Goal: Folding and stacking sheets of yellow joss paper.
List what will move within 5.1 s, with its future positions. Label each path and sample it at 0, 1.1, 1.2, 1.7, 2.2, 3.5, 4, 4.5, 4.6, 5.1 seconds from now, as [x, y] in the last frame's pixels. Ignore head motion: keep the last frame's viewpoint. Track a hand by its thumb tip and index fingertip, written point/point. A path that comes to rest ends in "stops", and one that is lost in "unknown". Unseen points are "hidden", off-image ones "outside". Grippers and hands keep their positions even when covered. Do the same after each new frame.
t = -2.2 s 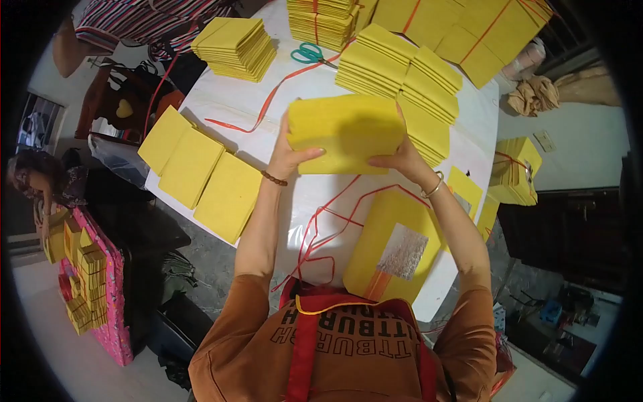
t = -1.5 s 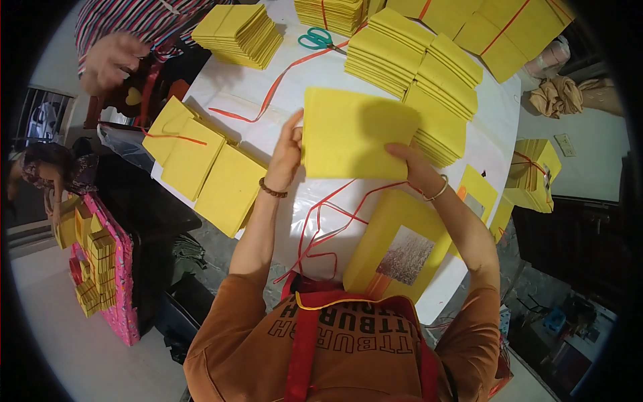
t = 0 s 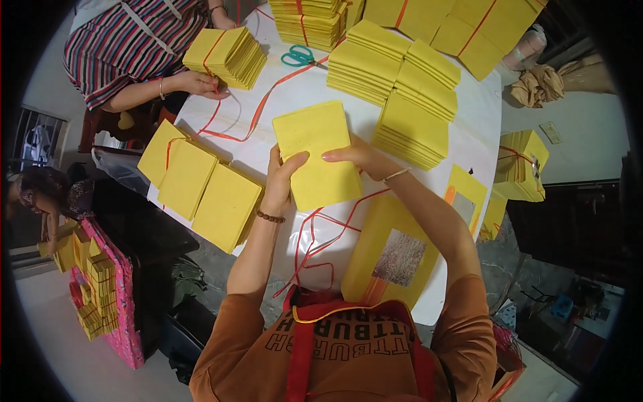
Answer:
stack of folded yellow joss paper: [316, 154] [343, 101] [347, 101] [342, 104] [343, 107] [343, 120] stops
loose red ribbon: [320, 239] [320, 239] [320, 239] [320, 239] [320, 239] [334, 272] [309, 255] [297, 252] [294, 256] [302, 279]
left hand: [304, 155]/[294, 140] [335, 92]/[320, 117] [337, 90]/[322, 121] [329, 90]/[340, 93] [312, 107]/[326, 115] [328, 265]/[336, 257] [305, 241]/[314, 238] [326, 235]/[329, 232] [334, 231]/[340, 222] [342, 247]/[348, 237]
right hand: [325, 158]/[319, 134] [465, 213]/[462, 206] [466, 215]/[462, 208] [461, 233]/[455, 226] [453, 235]/[444, 229] [437, 272]/[436, 264] [423, 286]/[419, 278] [428, 284]/[422, 270] [431, 279]/[421, 263] [432, 267]/[419, 252]

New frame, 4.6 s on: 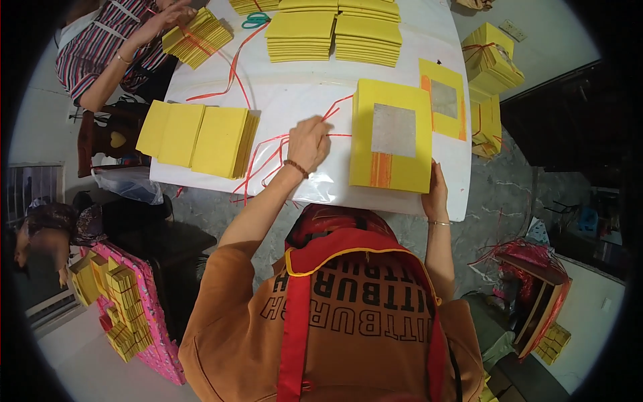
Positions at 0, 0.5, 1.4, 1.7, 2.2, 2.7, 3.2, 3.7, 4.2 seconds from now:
loose red ribbon: [286, 144] [296, 163] [305, 158] stops
left hand: [326, 137]/[329, 126] [338, 151]/[341, 140] [345, 146]/[352, 141] [333, 138]/[343, 138] [371, 189]/[373, 164] [368, 178]/[369, 171] [365, 173]/[366, 170] [365, 191]/[379, 179] [369, 184]/[371, 176]
right hand: [439, 163]/[425, 154] [435, 151]/[418, 143] [426, 145]/[412, 138] [446, 145]/[435, 135] [428, 168]/[430, 148] [424, 165]/[416, 160] [416, 179]/[415, 161] stops

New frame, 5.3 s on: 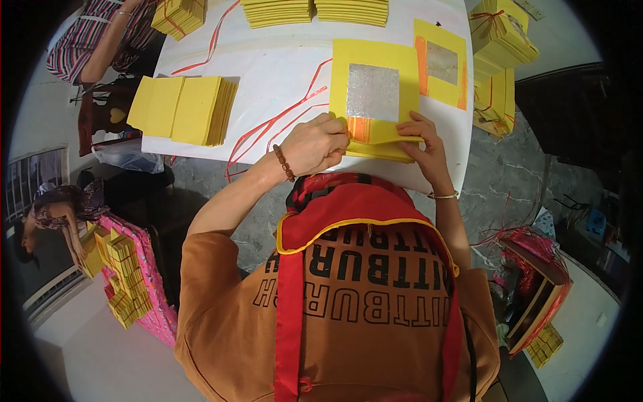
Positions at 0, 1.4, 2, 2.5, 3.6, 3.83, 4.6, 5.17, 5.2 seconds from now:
thin batch of yellow joss sheets: [373, 94] [374, 96] [375, 96] [374, 134] [373, 111] stops
left hand: [338, 150]/[340, 147] [337, 148]/[337, 143] [337, 137]/[351, 110] [332, 151]/[351, 144] [336, 108]/[332, 121] [337, 106]/[334, 119] [388, 137]/[395, 102] [373, 131]/[383, 99] [370, 130]/[380, 99]
right hand: [401, 146]/[401, 134] [397, 159]/[397, 125] [403, 143]/[401, 128] [401, 160]/[398, 144] [401, 125]/[408, 104] [402, 122]/[408, 105] [399, 121]/[407, 105] [371, 159]/[378, 129] [371, 160]/[377, 129]

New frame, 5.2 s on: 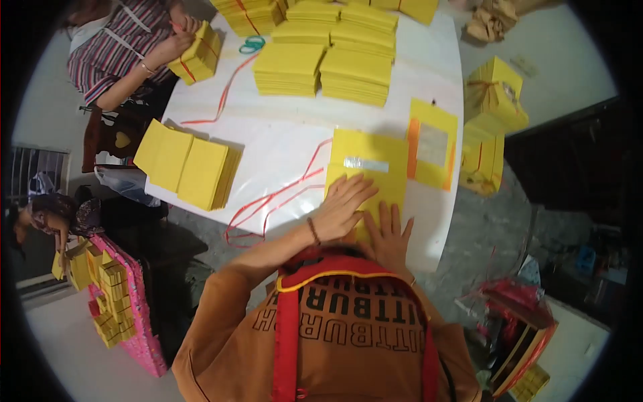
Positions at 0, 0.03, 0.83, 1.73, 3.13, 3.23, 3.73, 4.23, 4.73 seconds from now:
loose red ribbon: [271, 197] [271, 197] [271, 197] [271, 197] [303, 217] [305, 215] [294, 254] [259, 297] [259, 297]
thin batch of yellow joss sheets: [365, 195] [365, 196] [363, 191] [299, 118] [290, 134] stops
left hand: [361, 216]/[373, 188] [359, 216]/[370, 188] [359, 226]/[371, 200] [293, 128]/[299, 111] [314, 200]/[318, 192] [313, 197]/[318, 189] [308, 199]/[314, 191] [313, 192]/[328, 185] [329, 190]/[334, 184]
right hand: [358, 238]/[366, 212] [357, 239]/[366, 212] [371, 206]/[377, 180] [420, 196]/[419, 185] [420, 200]/[418, 192] [424, 200]/[422, 190] [489, 186]/[495, 173] [416, 200]/[402, 185] [408, 193]/[395, 183]

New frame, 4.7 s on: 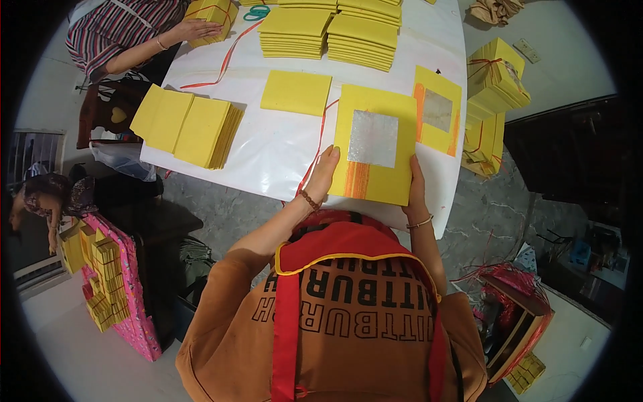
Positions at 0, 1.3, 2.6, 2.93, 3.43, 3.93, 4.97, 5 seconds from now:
left hand: [333, 150]/[338, 147] [331, 155]/[335, 147] [370, 195]/[387, 184] [327, 170]/[333, 159] [346, 158]/[354, 147] [452, 241]/[440, 240] [328, 151]/[330, 138] [329, 151]/[332, 139]

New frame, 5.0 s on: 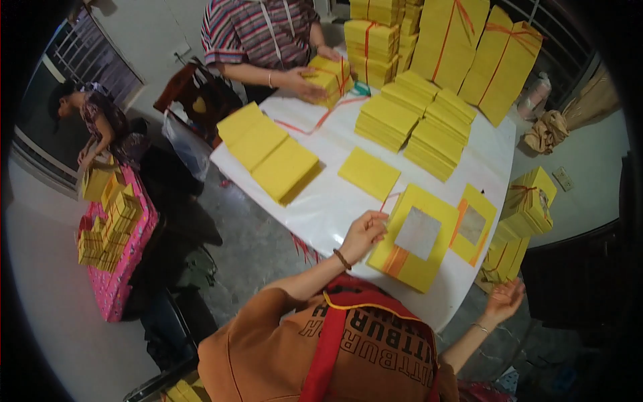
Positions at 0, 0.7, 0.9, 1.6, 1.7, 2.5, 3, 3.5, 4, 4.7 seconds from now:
thin batch of yellow joss sheets: hidden hidden [417, 232] [419, 230] [420, 230] [420, 229] [409, 249] [412, 243] [412, 239] [415, 237]
left hand: [381, 227]/[386, 218] [382, 268]/[397, 253] [378, 266]/[393, 252] [383, 255]/[381, 253] [381, 256]/[380, 253] [387, 241]/[392, 231] [373, 254]/[385, 253] [386, 233]/[375, 237] [388, 229]/[377, 231] [419, 250]/[428, 226]
right hand: [524, 293]/[526, 281] [416, 267]/[420, 259] [416, 264]/[418, 259] [444, 256]/[425, 255] [444, 257]/[425, 255] [428, 261]/[430, 249] [421, 283]/[421, 275] [429, 263]/[439, 250] [428, 256]/[437, 245] [430, 251]/[438, 243]

